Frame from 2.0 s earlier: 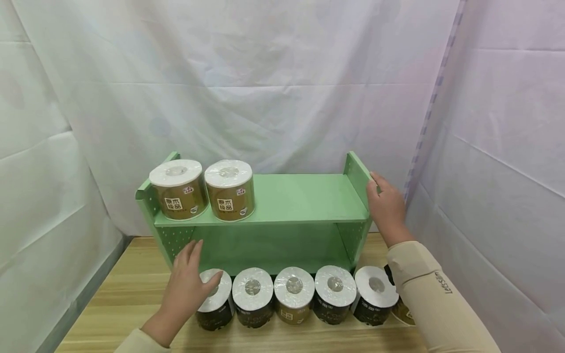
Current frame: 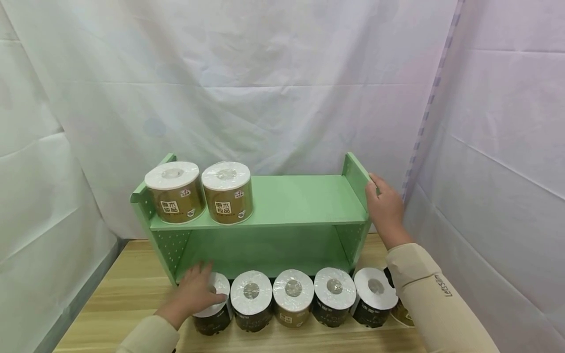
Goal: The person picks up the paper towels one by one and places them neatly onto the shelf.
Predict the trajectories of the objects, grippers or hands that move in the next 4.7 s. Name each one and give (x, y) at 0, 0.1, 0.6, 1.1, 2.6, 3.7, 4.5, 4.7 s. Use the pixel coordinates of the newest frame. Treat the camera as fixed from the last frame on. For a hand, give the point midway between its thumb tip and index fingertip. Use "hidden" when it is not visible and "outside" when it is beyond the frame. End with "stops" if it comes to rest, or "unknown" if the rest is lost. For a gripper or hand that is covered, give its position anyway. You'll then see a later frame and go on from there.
black-wrapped paper roll: (212, 304) (212, 304) (212, 304) (212, 303) (211, 304) (202, 300) (200, 297) (202, 295)
left hand: (218, 282) (219, 283) (221, 286) (221, 288) (217, 293) (206, 291) stops

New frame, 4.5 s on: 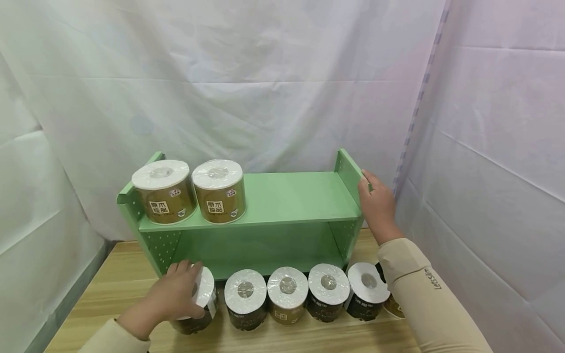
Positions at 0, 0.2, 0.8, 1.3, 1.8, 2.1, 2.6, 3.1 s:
black-wrapped paper roll: (193, 299) (195, 297) (206, 291) (218, 284) (232, 272) (238, 268) (253, 253) (266, 232)
left hand: (199, 292) (200, 290) (210, 285) (222, 277) (236, 264) (242, 260) (256, 244) (269, 220)

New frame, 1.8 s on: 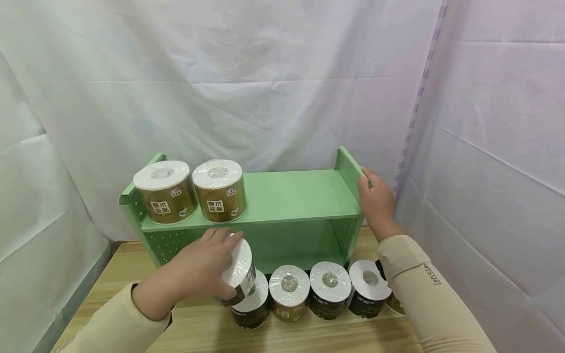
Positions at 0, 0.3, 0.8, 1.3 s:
black-wrapped paper roll: (232, 271) (238, 266) (253, 251) (265, 230)
left hand: (236, 263) (243, 258) (255, 242) (268, 219)

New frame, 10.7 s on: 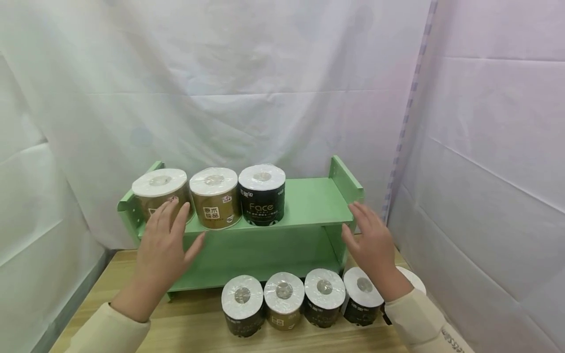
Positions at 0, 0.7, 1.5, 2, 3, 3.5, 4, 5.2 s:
left hand: (192, 219) (167, 222) (129, 208) (120, 201) (125, 195) stops
right hand: (349, 216) (342, 225) (334, 233) (327, 236) (311, 243) (300, 246) (291, 247) (264, 264)

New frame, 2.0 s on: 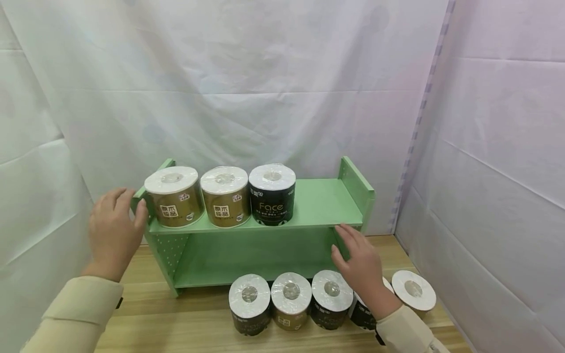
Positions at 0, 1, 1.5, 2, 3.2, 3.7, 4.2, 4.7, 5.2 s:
right hand: (336, 238) (320, 245) (308, 247) (299, 248) (271, 263) (261, 272) (249, 283) (243, 289) (238, 294)

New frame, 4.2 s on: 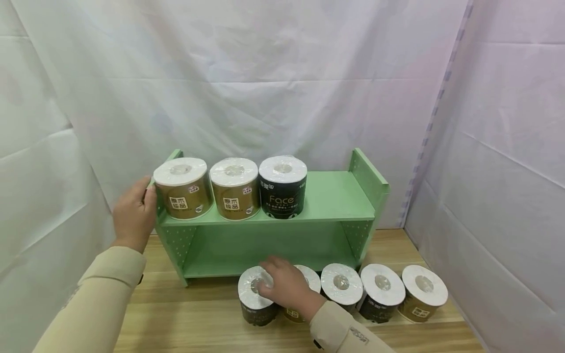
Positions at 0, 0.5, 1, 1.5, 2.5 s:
right hand: (258, 276) (253, 282) (248, 287) stops

